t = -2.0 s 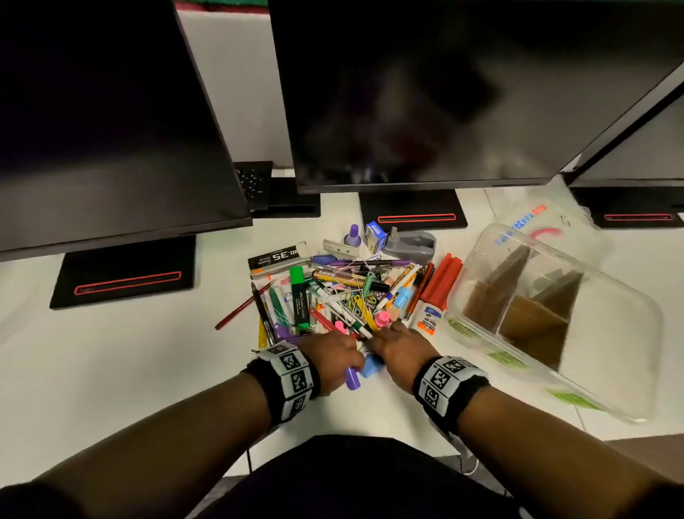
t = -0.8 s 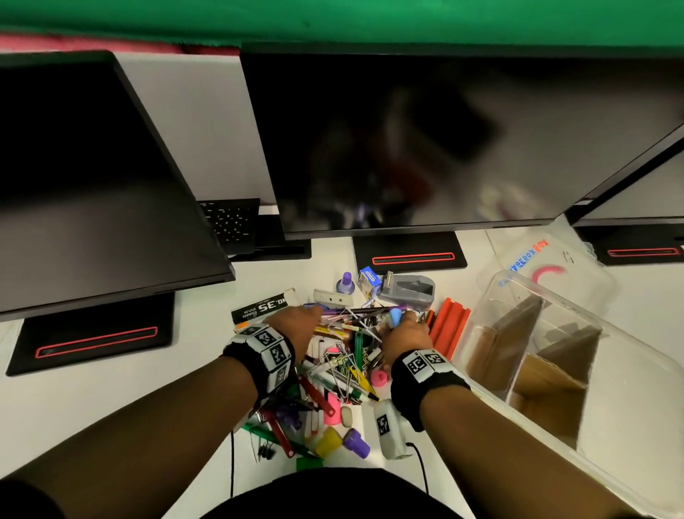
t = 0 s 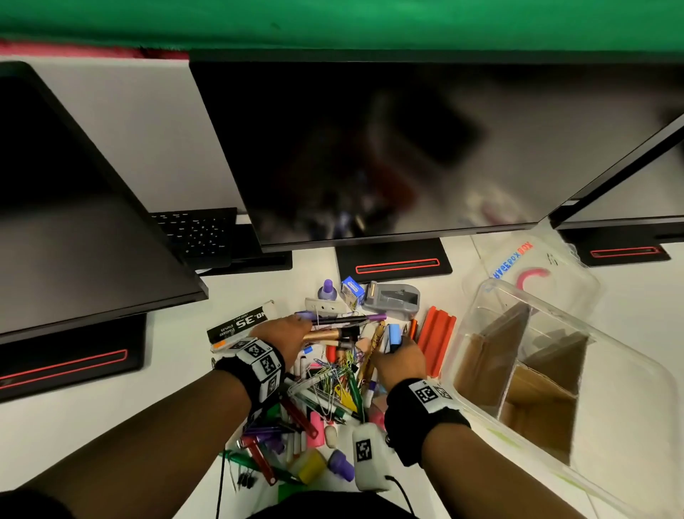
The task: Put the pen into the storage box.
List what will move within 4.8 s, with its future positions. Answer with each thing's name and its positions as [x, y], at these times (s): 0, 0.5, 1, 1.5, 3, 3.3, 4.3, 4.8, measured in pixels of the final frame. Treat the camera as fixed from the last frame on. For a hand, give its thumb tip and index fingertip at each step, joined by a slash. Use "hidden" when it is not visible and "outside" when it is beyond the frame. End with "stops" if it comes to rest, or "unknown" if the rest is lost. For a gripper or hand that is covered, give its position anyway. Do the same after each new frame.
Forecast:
bunch of pens with a light-blue cap: [393, 338] [380, 330] [377, 344] [383, 341] [402, 338] [391, 339] [373, 335] [468, 334]
bunch with gold marker and purple pen: [333, 330] [316, 328] [363, 329] [367, 318] [284, 299] [222, 323] [217, 348] [306, 306]
left hand: [306, 336]/[313, 323] [293, 339]/[291, 327] [337, 339]/[345, 324] [331, 338]/[346, 313] [287, 315]/[274, 326] [219, 346]/[213, 346] [205, 371]/[196, 376] [298, 337]/[302, 335]
right hand: [376, 354]/[386, 349] [372, 345]/[385, 339] [370, 356]/[380, 347] [380, 360]/[388, 342] [394, 361]/[401, 351] [372, 356]/[386, 351] [357, 354]/[366, 358] [446, 325]/[454, 330]

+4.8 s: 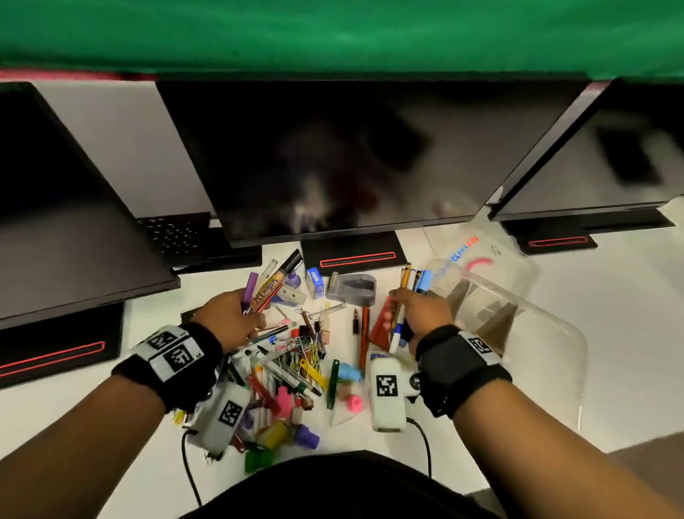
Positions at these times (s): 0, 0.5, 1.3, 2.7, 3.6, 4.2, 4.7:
bunch of pens with a light-blue cap: [407, 304] [427, 339] [422, 329] stops
bunch with gold marker and purple pen: [267, 287] [408, 275] [423, 305] [418, 313] stops
bunch of pens with an orange pen: [364, 337] hidden hidden [363, 315] [316, 332] [299, 356] [309, 369]
left hand: [261, 315]/[264, 313] [411, 299]/[409, 305] [427, 303]/[424, 295] [175, 369]/[178, 358] [212, 364]/[207, 366] [216, 353]/[207, 356] [242, 357]/[212, 335]
right hand: [389, 298]/[394, 301] [448, 311]/[451, 307] [451, 303]/[448, 305] [350, 336]/[357, 318] [320, 352]/[321, 350] [306, 374]/[304, 360] [335, 386]/[333, 393]

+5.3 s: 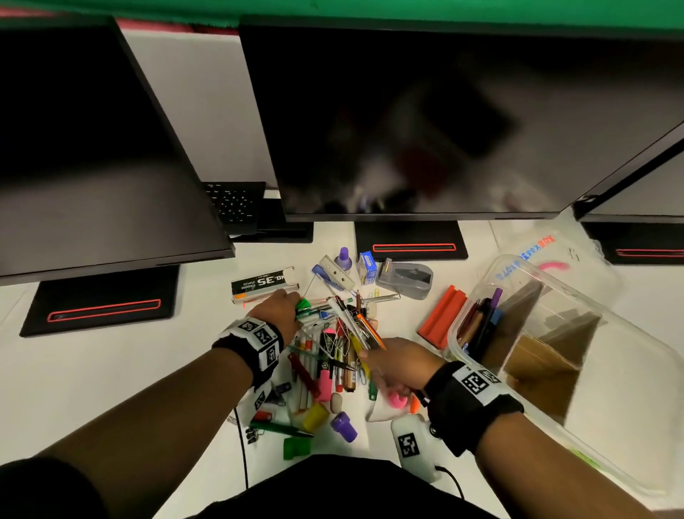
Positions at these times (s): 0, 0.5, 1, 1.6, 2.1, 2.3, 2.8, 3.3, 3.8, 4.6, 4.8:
bunch of pens with an orange pen: [363, 332] [370, 329] [321, 349] [417, 331] [507, 325] [508, 315] [475, 317] stops
bunch of pens with a green highlighter: [302, 310] [302, 316] [263, 316] [295, 305] [325, 282] [389, 282] [500, 307] [505, 325] [529, 318] [479, 325] [479, 325]
left hand: [298, 318]/[295, 296] [291, 327]/[285, 315] [264, 332]/[252, 326] [290, 324]/[282, 308] [325, 307]/[320, 294] [387, 306]/[379, 299] [511, 317]/[496, 310] [502, 300]/[483, 279] [522, 283]/[517, 252] [446, 311]/[454, 304] [444, 306]/[452, 297]
right hand: [357, 355]/[373, 372] [370, 355]/[368, 359] [330, 365]/[332, 355] [398, 342]/[408, 358] [490, 326]/[487, 327] [499, 312]/[497, 314] [530, 337]/[527, 338] [519, 341]/[517, 343] [520, 318]/[524, 314] [489, 285]/[485, 284] [511, 263]/[501, 264]

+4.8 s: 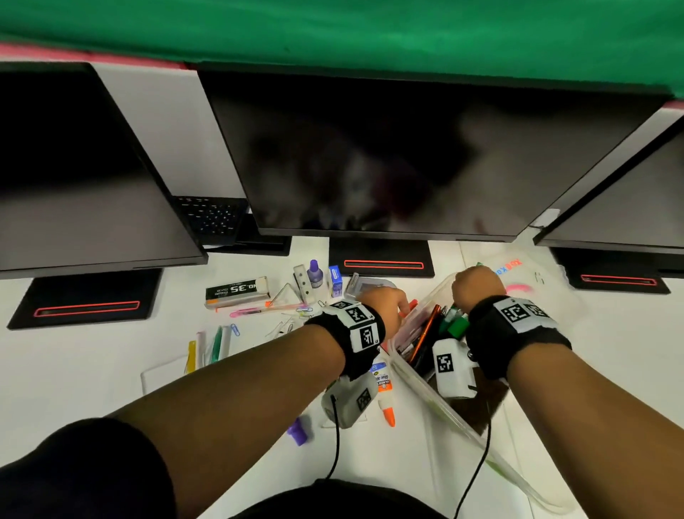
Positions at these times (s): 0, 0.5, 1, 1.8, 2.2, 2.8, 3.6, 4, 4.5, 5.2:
bunch of pink, white and teal pens: [262, 310] [262, 310] [262, 310] [269, 305] [240, 314] [191, 327] [215, 337] [222, 331] [239, 340] [236, 316]
bunch of pens with a pink highlighter: [279, 370] [279, 370] [279, 370] [279, 370] [274, 387] [279, 378] [284, 348] [291, 348] [281, 347] [302, 328]
left hand: [394, 318]/[405, 310] [307, 303]/[310, 299] [245, 315]/[250, 311] [254, 316]/[263, 303] [231, 324]/[231, 316] [195, 349]/[178, 354] [208, 363]/[200, 357] [222, 349]/[210, 353] [236, 354]/[223, 354] [243, 325]/[237, 337]
right hand: [460, 280]/[454, 281] [431, 288]/[432, 291] [327, 306]/[337, 305] [325, 280]/[334, 282] [275, 364]/[268, 364] [285, 364]/[271, 362] [271, 358]/[287, 356] [283, 362]/[295, 355] [261, 358]/[281, 352] [276, 319]/[286, 335]

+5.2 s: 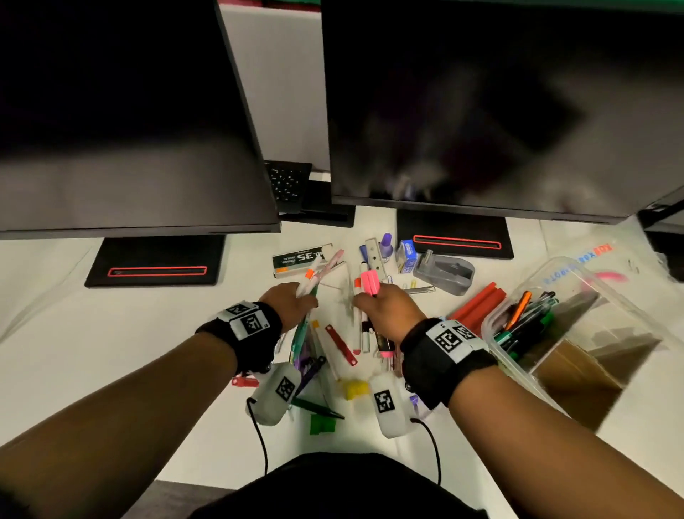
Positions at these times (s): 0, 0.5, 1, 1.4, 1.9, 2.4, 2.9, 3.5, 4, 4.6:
bunch of pink, white and teal pens: [310, 289] [445, 273] [541, 296] [527, 315] [512, 315] stops
bunch of pens with a pink highlighter: [373, 305] [538, 303] [530, 322] stops
bunch with gold and red markers: [386, 340] [386, 340] [386, 340] [386, 340] [386, 340] [386, 340] [394, 317] [380, 313] [390, 301] [379, 343]
left hand: [316, 298]/[309, 310] [462, 292]/[451, 298] [548, 315]/[531, 305] [522, 312]/[533, 305] [454, 282]/[465, 279] [327, 300]/[335, 294] [283, 318]/[286, 313] [312, 323]/[296, 317] [327, 313]/[311, 311] [317, 288]/[312, 296]
right hand: [357, 296]/[371, 313] [538, 292]/[543, 292] [591, 315]/[594, 314] [584, 299]/[590, 292] [541, 284]/[539, 281] [458, 284]/[463, 277] [397, 328]/[401, 319] [393, 347]/[394, 318] [402, 319]/[404, 312] [384, 372]/[384, 359]

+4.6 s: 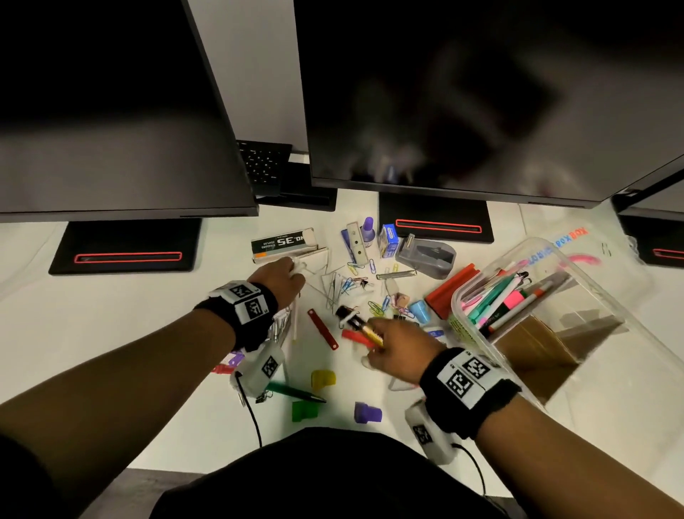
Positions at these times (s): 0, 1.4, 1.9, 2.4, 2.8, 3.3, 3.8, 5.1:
bunch with gold and red markers: [361, 327] [373, 343] [384, 310] [396, 326] [394, 314] [436, 356] [402, 331] [504, 276]
bunch of green and white pens: [294, 392] [307, 332] [214, 289] [255, 316] [294, 337] [310, 409] [322, 372] [466, 291]
purple stamp: [368, 413] [367, 330] [354, 331] [354, 331] [354, 331] [354, 331] [354, 331] hidden
yellow stamp: [323, 379] [323, 379] [323, 379] [323, 379] [323, 379] [323, 379] [340, 370] hidden
green stamp: [305, 410] [305, 410] [305, 410] [305, 410] [305, 410] [296, 421] [317, 378] [335, 364]
left hand: [298, 273]/[293, 282] [298, 337]/[302, 327] [227, 286]/[225, 294] [255, 327]/[250, 308] [297, 363]/[290, 341] [300, 432]/[321, 401] [317, 386]/[327, 368] [447, 235]/[465, 276]
right hand: [365, 356]/[366, 343] [385, 358]/[377, 337] [382, 329]/[384, 325] [410, 350]/[413, 334] [394, 329]/[396, 310] [417, 387]/[441, 369] [375, 369]/[405, 338] [448, 280]/[450, 287]

